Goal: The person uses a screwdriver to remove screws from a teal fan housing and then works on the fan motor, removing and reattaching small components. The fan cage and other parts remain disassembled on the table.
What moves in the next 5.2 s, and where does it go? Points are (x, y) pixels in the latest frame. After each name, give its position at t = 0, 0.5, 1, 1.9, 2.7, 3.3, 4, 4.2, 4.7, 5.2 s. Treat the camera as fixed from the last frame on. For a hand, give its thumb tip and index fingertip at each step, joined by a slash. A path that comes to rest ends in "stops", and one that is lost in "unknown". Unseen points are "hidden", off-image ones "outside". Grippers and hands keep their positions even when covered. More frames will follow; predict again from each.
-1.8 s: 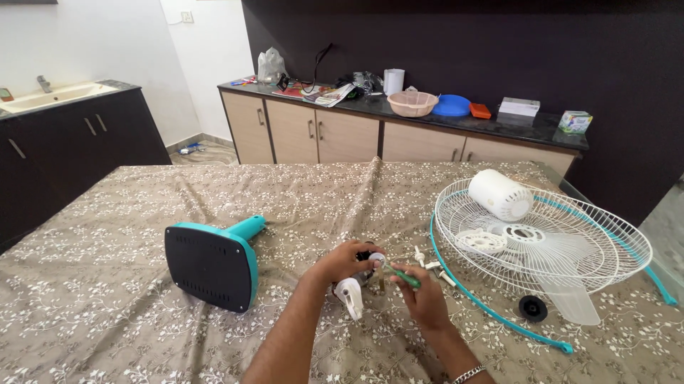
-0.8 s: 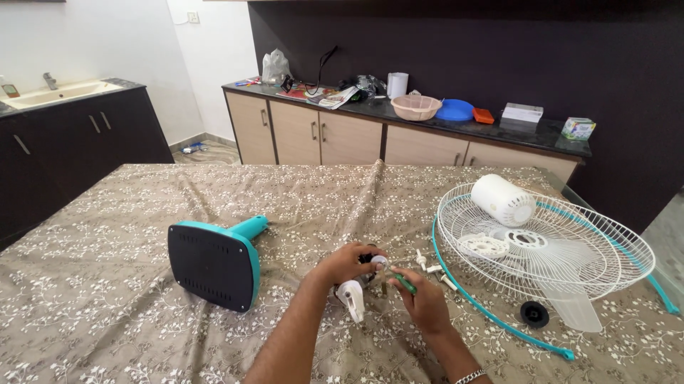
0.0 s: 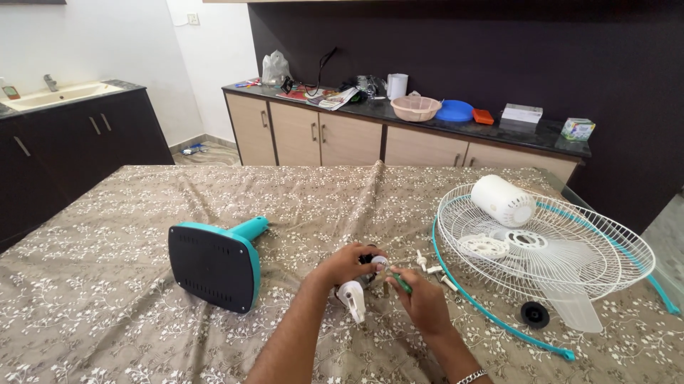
right hand: (389, 283)/(399, 270) (387, 281)/(396, 271) (393, 285)/(393, 270) (395, 279)/(392, 261) (394, 276)/(389, 261) (394, 276)/(389, 263) (390, 274)/(389, 266) stops

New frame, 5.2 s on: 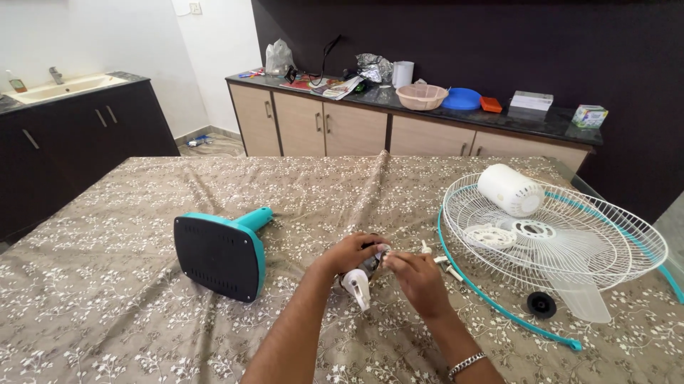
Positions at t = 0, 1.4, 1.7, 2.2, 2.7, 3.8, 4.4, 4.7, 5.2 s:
green-handled screwdriver: hidden (399, 264) (402, 266) (405, 270) (405, 269) (413, 275) (404, 274) (405, 272) (405, 269)
left hand: (381, 250)/(385, 245) (384, 260)/(388, 246) (385, 268)/(389, 247) (385, 270)/(391, 247) (381, 270)/(387, 246) (382, 272)/(387, 248) stops
right hand: (390, 269)/(390, 260) (384, 272)/(385, 265) (382, 273)/(384, 265) (384, 275)/(382, 272) (395, 275)/(385, 266) (401, 274)/(401, 265) (395, 273)/(397, 260) (396, 267)/(397, 255) (395, 275)/(395, 267)

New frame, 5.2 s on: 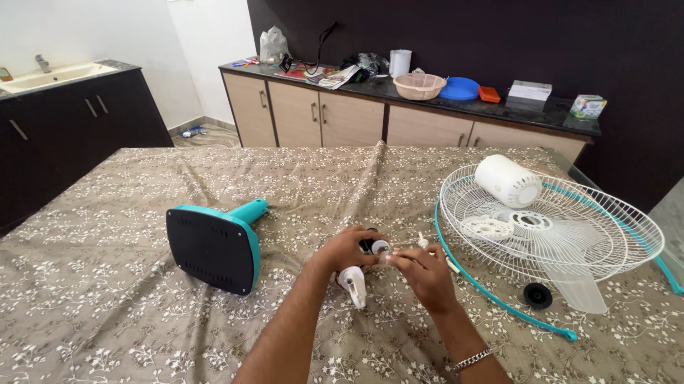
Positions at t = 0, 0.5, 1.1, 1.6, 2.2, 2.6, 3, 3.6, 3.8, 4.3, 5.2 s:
green-handled screwdriver: (401, 260) (402, 256) (408, 256) (404, 259) (403, 255) (403, 252) (403, 248) (435, 258) (431, 268) (428, 268) (422, 270)
left hand: (380, 266)/(383, 240) (379, 266)/(384, 241) (378, 265)/(383, 239) (378, 264)/(381, 238) (381, 264)/(383, 239) (379, 264)/(380, 238) (378, 266)/(383, 239) (381, 285)/(398, 249) (379, 294)/(400, 249) (363, 244)/(348, 224) (350, 249)/(336, 227)
right hand: (391, 265)/(391, 258) (396, 261)/(398, 245) (408, 261)/(410, 251) (401, 263)/(404, 251) (399, 262)/(392, 245) (397, 264)/(389, 255) (397, 252)/(401, 241) (422, 255)/(428, 253) (422, 265)/(427, 263) (408, 265)/(410, 258) (377, 298)/(389, 266)

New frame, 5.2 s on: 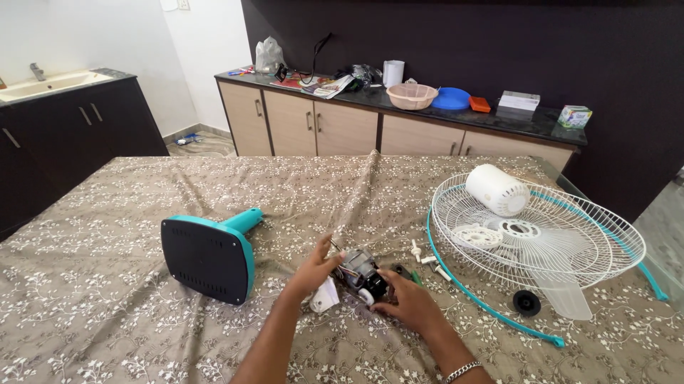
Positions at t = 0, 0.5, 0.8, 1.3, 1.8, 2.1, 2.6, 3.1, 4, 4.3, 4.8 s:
green-handled screwdriver: (415, 278) (415, 278) (415, 278) (417, 278) (420, 278) (421, 280) hidden hidden (426, 290) stops
fan motor with white bracket: (359, 274) (351, 272) (348, 273) (349, 273) (351, 269) (355, 266) (366, 263) stops
dark gearbox cover: (400, 271) (400, 271) (400, 271) (400, 271) (400, 271) (400, 271) (403, 272) (411, 262) (377, 284) (377, 285) (374, 289)
left hand: (344, 256)/(331, 235) (334, 281)/(334, 248) (331, 269)/(329, 253) (349, 310)/(347, 260) (366, 282)/(328, 258) (361, 276)/(341, 251) (363, 272)/(356, 253) (357, 259)/(352, 245) (343, 275)/(344, 264) (341, 276)/(343, 263) (341, 269)/(341, 259)
right hand: (371, 305)/(384, 273) (378, 300)/(380, 293) (381, 297)/(384, 293) (389, 284)/(393, 281) (412, 277)/(417, 270) (415, 280)/(418, 271) (402, 278)/(417, 265) (407, 273)/(414, 268) (370, 284)/(371, 274) (370, 286)/(374, 280) (366, 289)/(369, 282)

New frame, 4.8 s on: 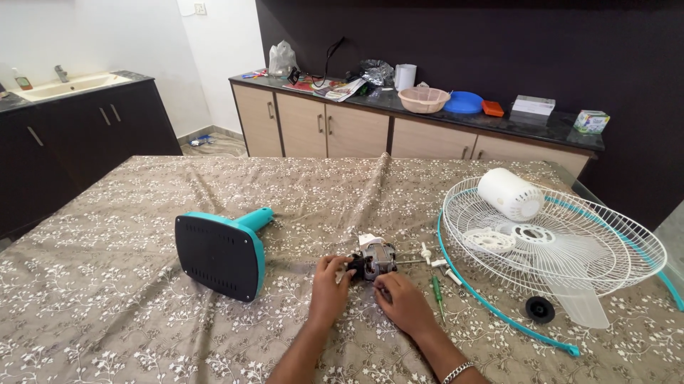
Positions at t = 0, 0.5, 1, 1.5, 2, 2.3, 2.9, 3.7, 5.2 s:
dark gearbox cover: (384, 292) (384, 295) hidden hidden hidden (366, 292) (417, 280) stops
white plastic gear shaft: (425, 253) (425, 253) (425, 253) (425, 253) (425, 253) (425, 253) (425, 253) (425, 253) (372, 278)
left hand: (351, 271)/(351, 261) (361, 277)/(354, 260) (362, 277)/(352, 260) (364, 279)/(364, 265) (360, 292)/(345, 275) (360, 303)/(353, 276) (338, 254)/(337, 257) (335, 255)/(334, 260) (363, 280)/(370, 272)
right hand: (375, 292)/(379, 285) (375, 295)/(372, 278) (421, 256)/(427, 251) (393, 282)/(393, 267) (373, 296)/(376, 290) (367, 300)/(376, 279) (432, 257)/(438, 260) (425, 260)/(431, 249) (379, 286)/(378, 275)

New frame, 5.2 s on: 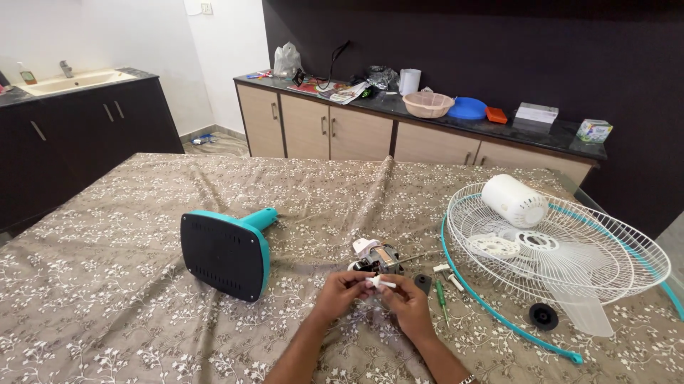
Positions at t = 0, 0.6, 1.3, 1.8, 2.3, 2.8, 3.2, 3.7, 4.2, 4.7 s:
white plastic gear shaft: (379, 282) (377, 282) (386, 287) (386, 289) (376, 290) (373, 291) (371, 287) (368, 288) (366, 282) (365, 275)
left hand: (369, 283)/(375, 275) (370, 289)/(374, 278) (362, 281)/(361, 265) (374, 288)/(377, 278) (361, 277)/(364, 273) (361, 278)/(365, 274) (340, 265)/(344, 260) (351, 280)/(357, 260) (351, 281)/(357, 262) (359, 282)/(359, 262)
right hand: (384, 289)/(383, 278) (382, 286)/(380, 273) (382, 293)/(385, 265) (395, 288)/(382, 272) (376, 297)/(371, 277) (372, 304)/(365, 287) (369, 307)/(368, 284) (366, 302)/(368, 280) (366, 294)/(366, 273) (369, 285)/(381, 269)

